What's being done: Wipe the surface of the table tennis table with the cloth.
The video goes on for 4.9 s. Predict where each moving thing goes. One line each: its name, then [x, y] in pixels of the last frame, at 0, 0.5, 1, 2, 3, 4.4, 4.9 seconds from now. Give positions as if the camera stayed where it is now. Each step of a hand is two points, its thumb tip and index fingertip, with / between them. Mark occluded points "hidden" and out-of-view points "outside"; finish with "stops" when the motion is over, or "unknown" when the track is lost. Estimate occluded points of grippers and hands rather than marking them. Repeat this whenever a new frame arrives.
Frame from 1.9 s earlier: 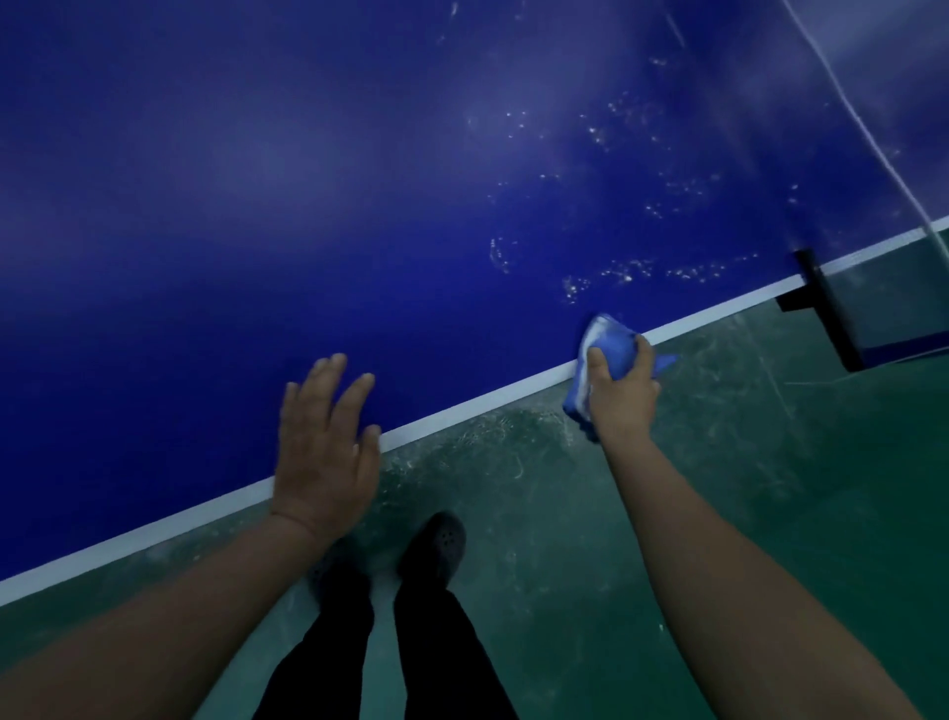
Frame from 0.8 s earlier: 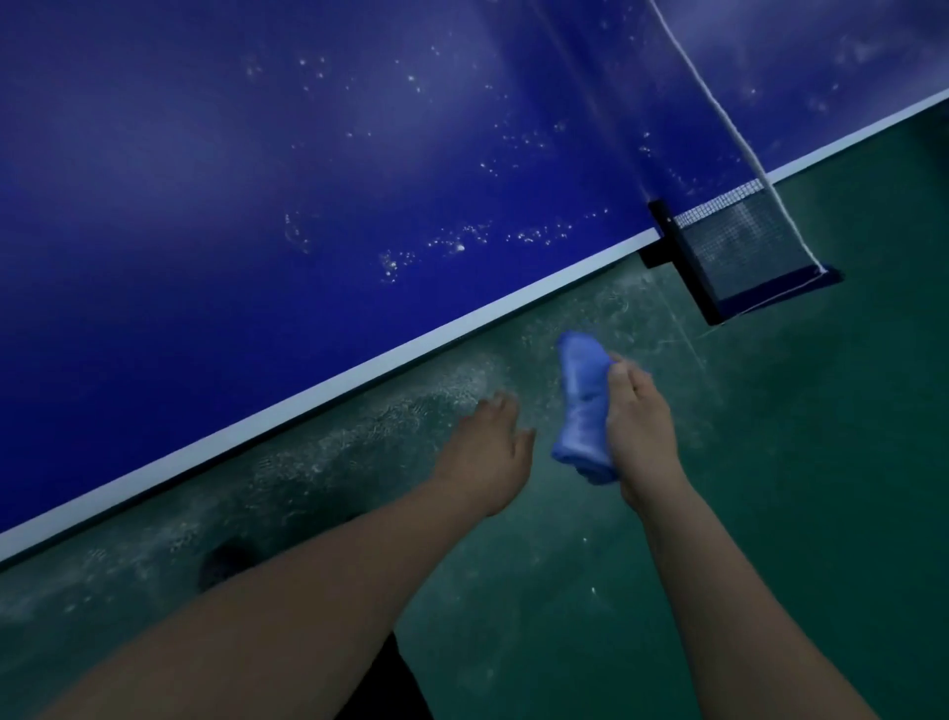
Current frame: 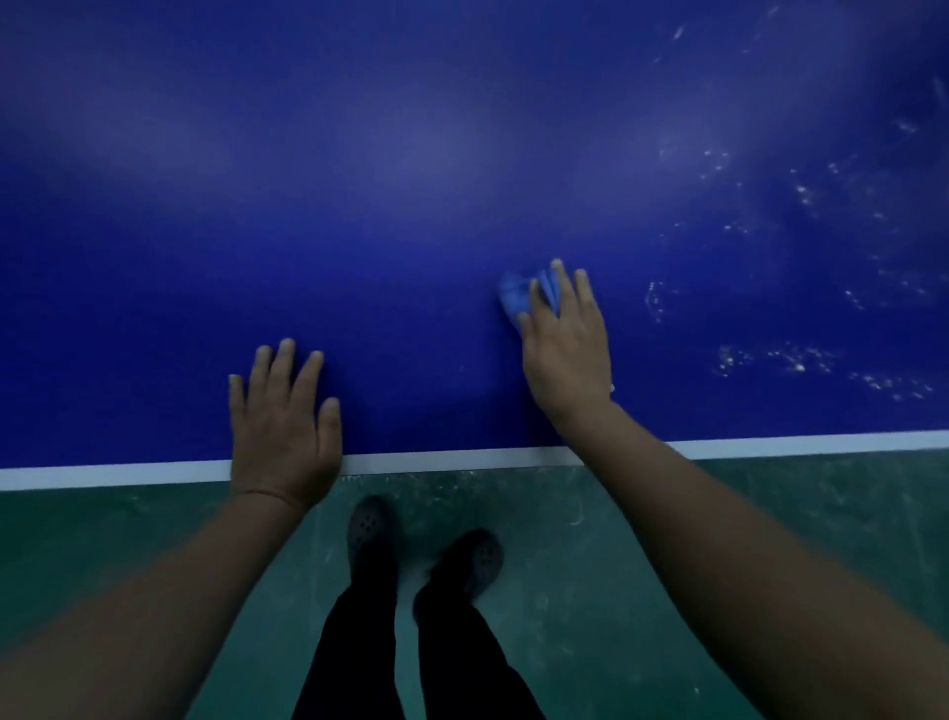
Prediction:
blue cleaning cloth: [547, 319] [543, 288] [605, 318] [514, 335] [529, 376] [618, 58] [650, 45]
left hand: [327, 397]/[307, 355] [328, 399]/[309, 354] [330, 402]/[307, 355] [329, 403]/[306, 356] [339, 400]/[309, 351] [527, 130]/[502, 110] [524, 134]/[499, 109]
right hand: [530, 313]/[542, 283] [526, 287]/[535, 247] [581, 328]/[580, 283] [478, 362]/[482, 314] [477, 392]/[482, 340] [587, 66]/[571, 43] [616, 44]/[618, 16]

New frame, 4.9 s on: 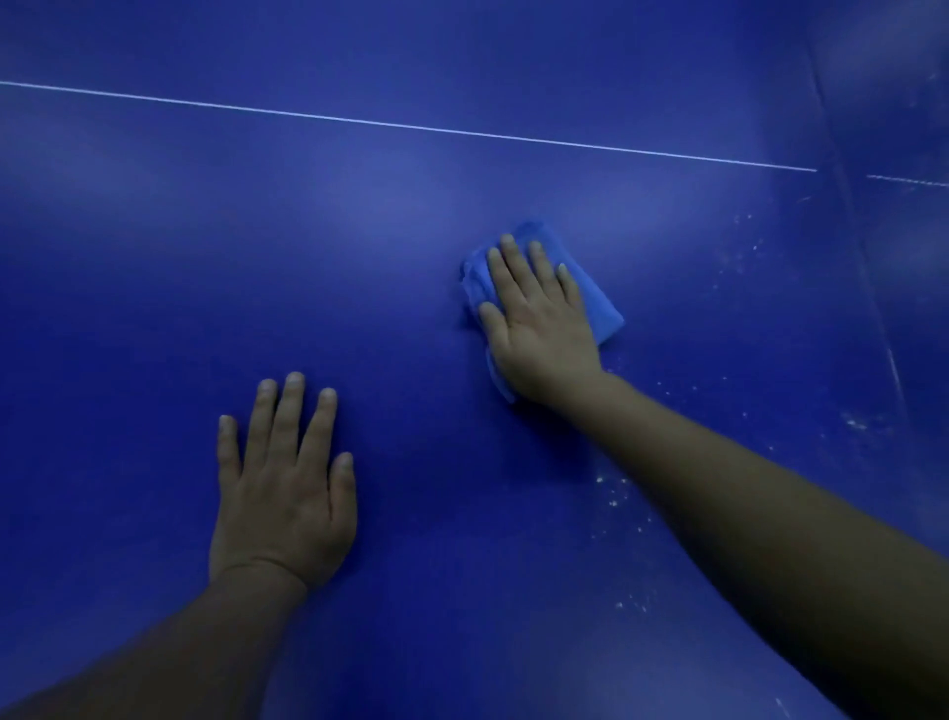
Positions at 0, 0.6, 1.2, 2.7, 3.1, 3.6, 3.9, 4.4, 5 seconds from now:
blue cleaning cloth: [538, 304] [449, 227] [582, 206] [515, 503] [707, 339] [709, 420] [723, 490] [720, 598] [686, 552]
left hand: [339, 454]/[316, 395] [334, 458]/[309, 399] [339, 453]/[316, 396] [342, 450]/[317, 391] [341, 448]/[317, 387] [341, 451]/[317, 385] [349, 452]/[317, 378] outside/[283, 667] outside/[284, 665]
right hand: [489, 305]/[500, 255] [398, 223]/[407, 173] [538, 194]/[554, 151] [491, 570]/[452, 516] [657, 327]/[670, 278] [654, 409]/[665, 348] [663, 500]/[663, 430] [659, 600]/[657, 522] [626, 542]/[630, 471]

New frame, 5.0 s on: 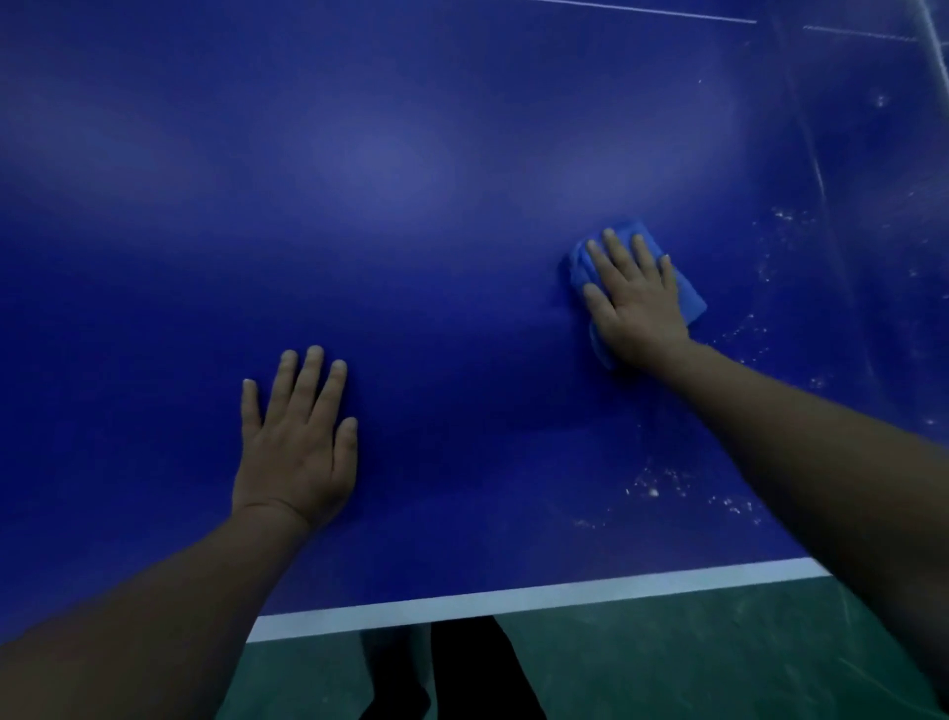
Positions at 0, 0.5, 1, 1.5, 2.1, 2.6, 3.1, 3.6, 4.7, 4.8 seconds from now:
blue cleaning cloth: [635, 290] [539, 338] [545, 385] [656, 520] [582, 492] [738, 509] [685, 490] [728, 509] [726, 508] [667, 495]
left hand: [347, 417]/[330, 365] [349, 412]/[333, 355] [347, 413]/[331, 354] [348, 412]/[329, 355] [347, 413]/[329, 358] [352, 415]/[332, 359] [351, 412]/[333, 358] [349, 411]/[332, 358] [438, 430]/[419, 369] [515, 434]/[501, 373]
right hand: [587, 283]/[591, 238] [515, 374]/[486, 324] [516, 422]/[491, 375] [614, 491]/[649, 451] [530, 473]/[562, 427] [725, 464]/[770, 458] [645, 457]/[681, 424] [687, 475]/[721, 443] [689, 465]/[737, 439] [624, 467]/[655, 424]

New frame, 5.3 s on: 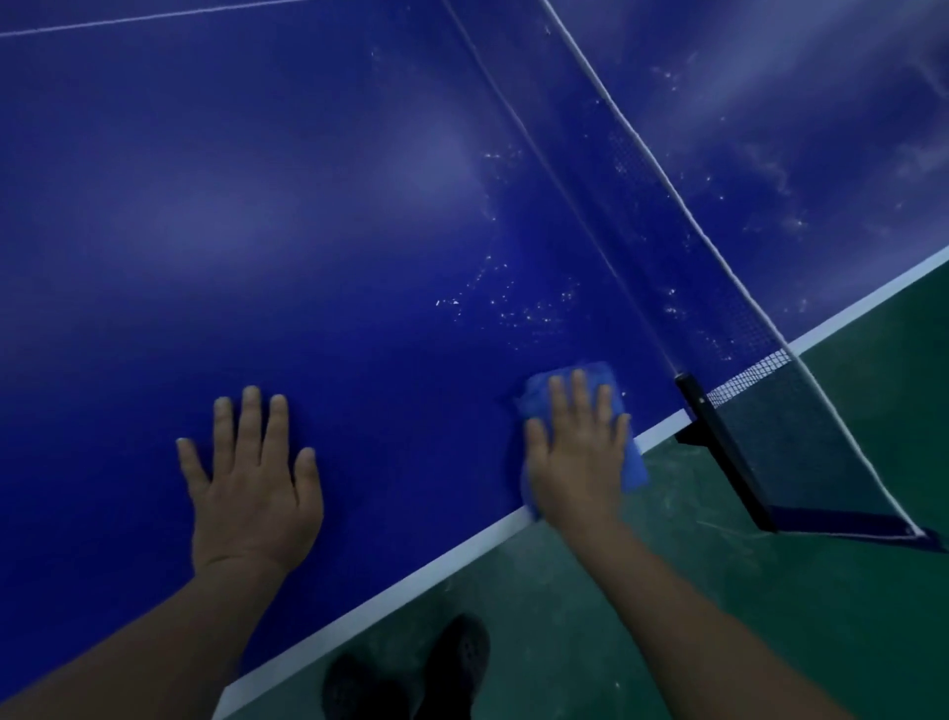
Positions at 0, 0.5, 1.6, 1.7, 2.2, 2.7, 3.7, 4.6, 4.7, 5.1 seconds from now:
blue cleaning cloth: [580, 435] [599, 442] [428, 401] [501, 416] [451, 477] [507, 437] [422, 250] [379, 53] [333, 79] [396, 94]
left hand: [303, 448]/[268, 398] [303, 447]/[270, 398] [296, 445]/[263, 402] [300, 445]/[266, 402] [299, 446]/[266, 403] [300, 447]/[267, 402] [289, 294]/[260, 269] [286, 211]/[254, 190] stops
right hand: [535, 419]/[559, 379] [556, 424]/[587, 384] [374, 402]/[399, 355] [456, 405]/[478, 361] [403, 509]/[407, 448] [457, 462]/[460, 403] [392, 286]/[369, 250] [339, 38]/[349, 11] [287, 69]/[290, 34] [354, 103]/[352, 74]

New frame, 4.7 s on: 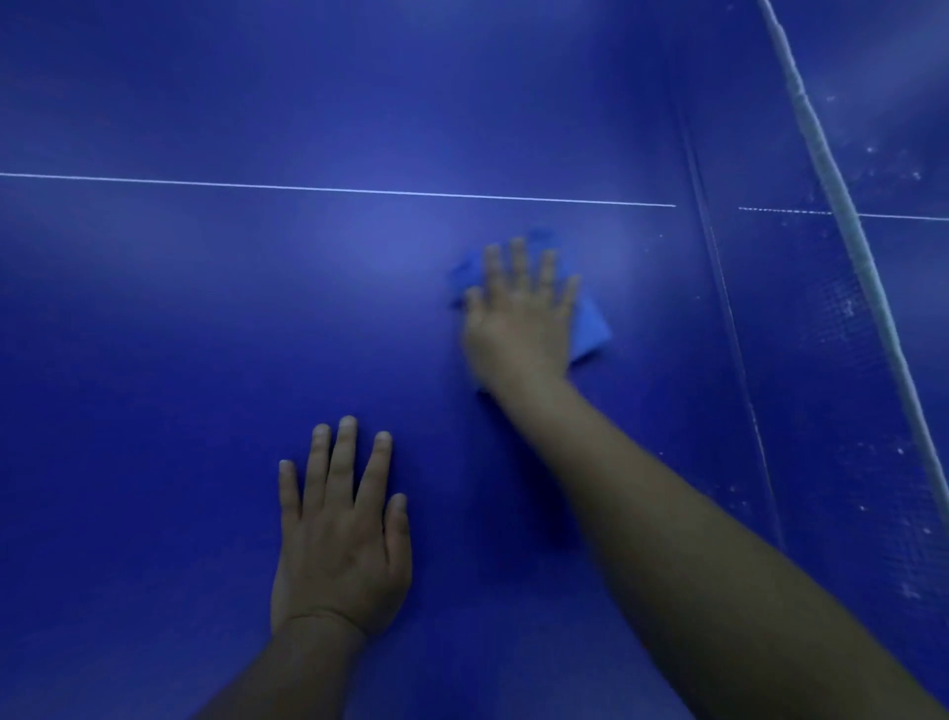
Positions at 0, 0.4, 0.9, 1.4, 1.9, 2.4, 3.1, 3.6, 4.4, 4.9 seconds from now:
blue cleaning cloth: [528, 309] [599, 358] [603, 330] [517, 269] [575, 210] [625, 320] [631, 250] [694, 528] [680, 420] [700, 465]
right hand: [479, 290]/[500, 245] [540, 356]/[554, 309] [553, 333]/[553, 285] [464, 259]/[478, 217] [528, 192]/[545, 158] [575, 297]/[605, 257] [585, 226]/[610, 193] [630, 501]/[668, 450] [621, 398]/[655, 353] [635, 434]/[663, 384]

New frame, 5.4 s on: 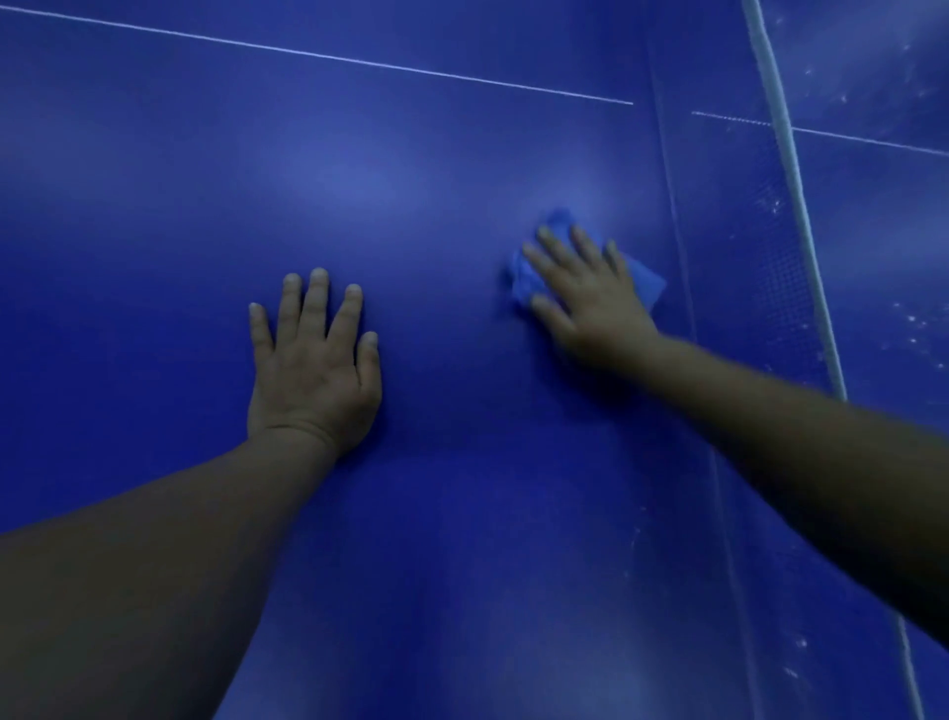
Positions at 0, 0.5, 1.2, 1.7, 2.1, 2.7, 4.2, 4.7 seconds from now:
blue cleaning cloth: [581, 279] [595, 365] [663, 421] [666, 470] [659, 542] [688, 701] outside [527, 660]
left hand: [364, 333]/[342, 284] [362, 335]/[338, 284] [266, 547]/[256, 474] [268, 552]/[255, 476] [273, 554]/[260, 470] [269, 553]/[256, 473] [277, 545]/[262, 472] [274, 546]/[262, 471]
right hand: [531, 299]/[526, 248] [549, 405]/[533, 347] [619, 393]/[653, 353] [622, 442]/[660, 406] [616, 499]/[669, 472] [671, 644]/[727, 631] outside [484, 633]/[507, 578]

